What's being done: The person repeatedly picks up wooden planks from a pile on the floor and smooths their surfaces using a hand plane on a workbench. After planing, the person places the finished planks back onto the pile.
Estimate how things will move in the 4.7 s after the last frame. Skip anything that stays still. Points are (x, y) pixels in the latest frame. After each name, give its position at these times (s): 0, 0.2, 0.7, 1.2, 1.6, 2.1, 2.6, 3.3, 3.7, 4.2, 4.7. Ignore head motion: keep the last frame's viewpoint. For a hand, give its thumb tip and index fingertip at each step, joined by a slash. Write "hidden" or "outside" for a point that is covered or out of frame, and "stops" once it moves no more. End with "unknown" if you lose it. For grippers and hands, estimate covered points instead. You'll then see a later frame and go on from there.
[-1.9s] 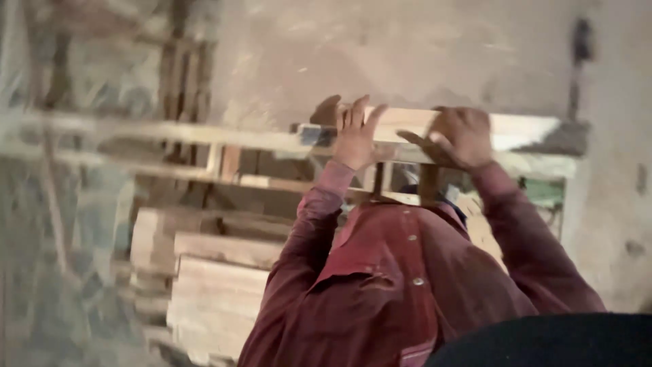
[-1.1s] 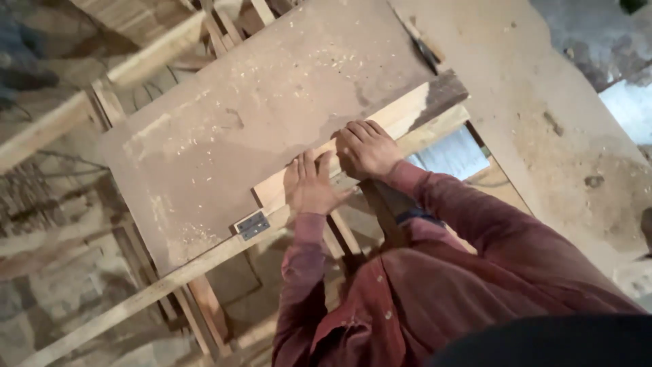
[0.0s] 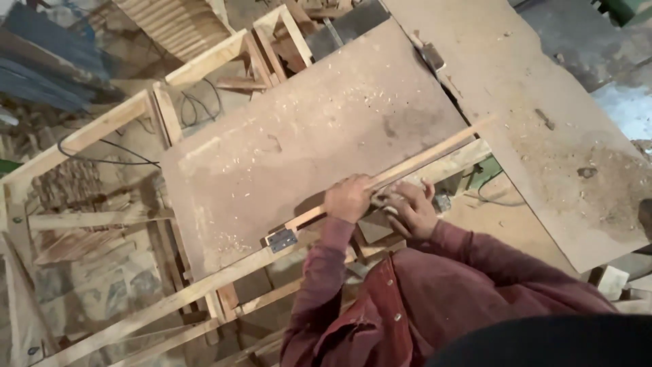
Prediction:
wooden plank with dark end: (392, 173) (409, 82) (360, 127) (341, 184) (294, 78) outside outside (307, 206) (287, 251) (310, 289) (305, 328)
sliding saw table with wooden fence: (311, 148) (314, 157) (313, 162) (316, 141) (332, 152) (345, 143) (333, 146) (324, 161) (284, 159) stops
left hand: (369, 187)/(368, 181) (363, 162)/(352, 154) (366, 169)/(365, 155) (364, 192)/(368, 173) (365, 99)/(369, 77) outside outside (234, 212)/(243, 198) (246, 256)/(251, 244) (246, 332)/(247, 308) outside
right hand: (390, 216)/(386, 202) (399, 219)/(398, 200) (402, 194)/(404, 168) (399, 202)/(395, 176) (404, 203)/(397, 178) (409, 202)/(400, 176) (407, 203)/(399, 177) (395, 235)/(379, 200) (405, 235)/(390, 224) (408, 243)/(399, 235) (371, 262)/(361, 253)

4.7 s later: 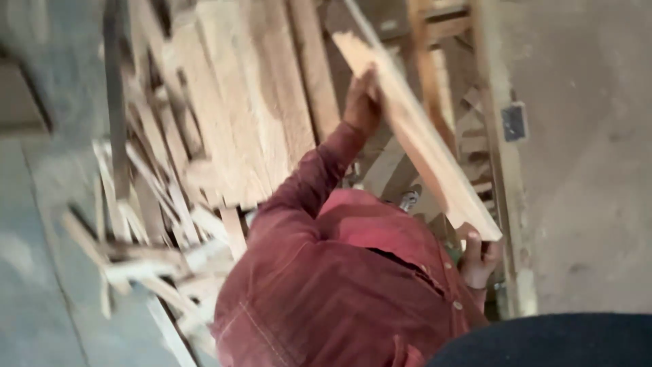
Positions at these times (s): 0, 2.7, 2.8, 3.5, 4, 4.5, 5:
wooden plank with dark end: (418, 138) outside outside hidden hidden hidden hidden
pale plank with grey end: hidden hidden hidden hidden outside (628, 289) (569, 234)
right hand: (472, 230)/(476, 218) (583, 197)/(589, 188) (579, 200)/(582, 189) outside (549, 198)/(554, 185) (631, 305)/(609, 264) (565, 258)/(549, 232)

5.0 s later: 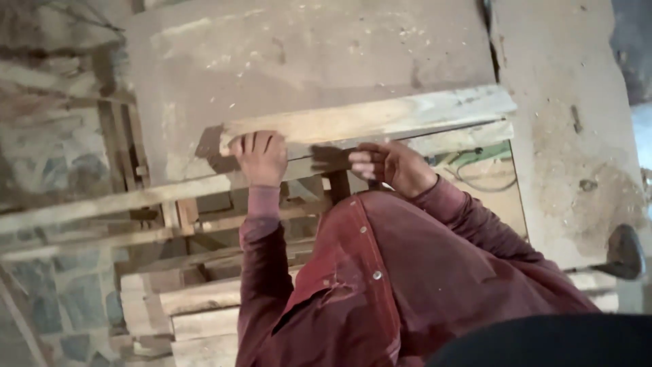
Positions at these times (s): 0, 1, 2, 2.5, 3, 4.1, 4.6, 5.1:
pale plank with grey end: (367, 120) (365, 123) (412, 122) (408, 117) (406, 118) (400, 135) (415, 71) (386, 133)
left hand: (279, 141)/(279, 139) (268, 182)/(233, 170) (361, 171)/(343, 118) (357, 164)/(346, 120) (361, 167)/(345, 121) (366, 150)/(362, 131) (406, 153)/(387, 125) (256, 213)/(243, 210)
right hand: (386, 140)/(363, 144) (341, 139)/(348, 109) (380, 133)/(388, 103) (376, 127)/(393, 95) (371, 132)/(393, 99) (417, 172)/(421, 147) (389, 134)/(442, 45) (377, 153)/(363, 114)

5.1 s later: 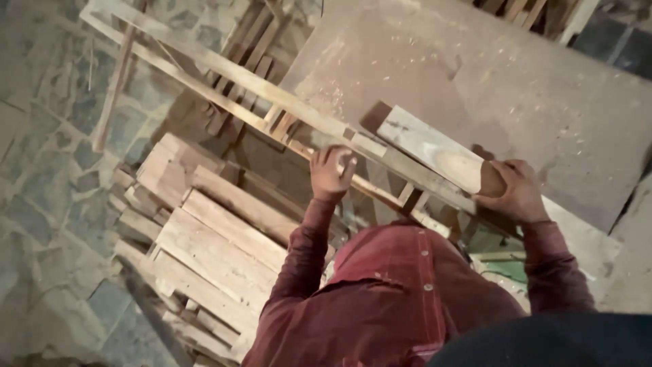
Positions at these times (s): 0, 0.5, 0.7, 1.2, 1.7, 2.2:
pale plank with grey end: (499, 190) (530, 201) (534, 199) (526, 192) (523, 188) (538, 163)
sliding saw table with wooden fence: (474, 102) (474, 102) (477, 104) (457, 102) (465, 92) (491, 72)
hinged wooden stop block: (366, 143) (379, 132) (401, 129) (498, 113) stops
left hand: (357, 162)/(351, 152) (378, 135)/(369, 113) (422, 143)/(418, 110) (463, 205)/(492, 161) (457, 201)/(484, 157) (476, 177)/(503, 132)
right hand: (477, 198)/(494, 161) (505, 207)/(519, 174) (499, 205)/(521, 171) (485, 182)/(513, 164) (495, 178)/(536, 164) (515, 155)/(555, 143)

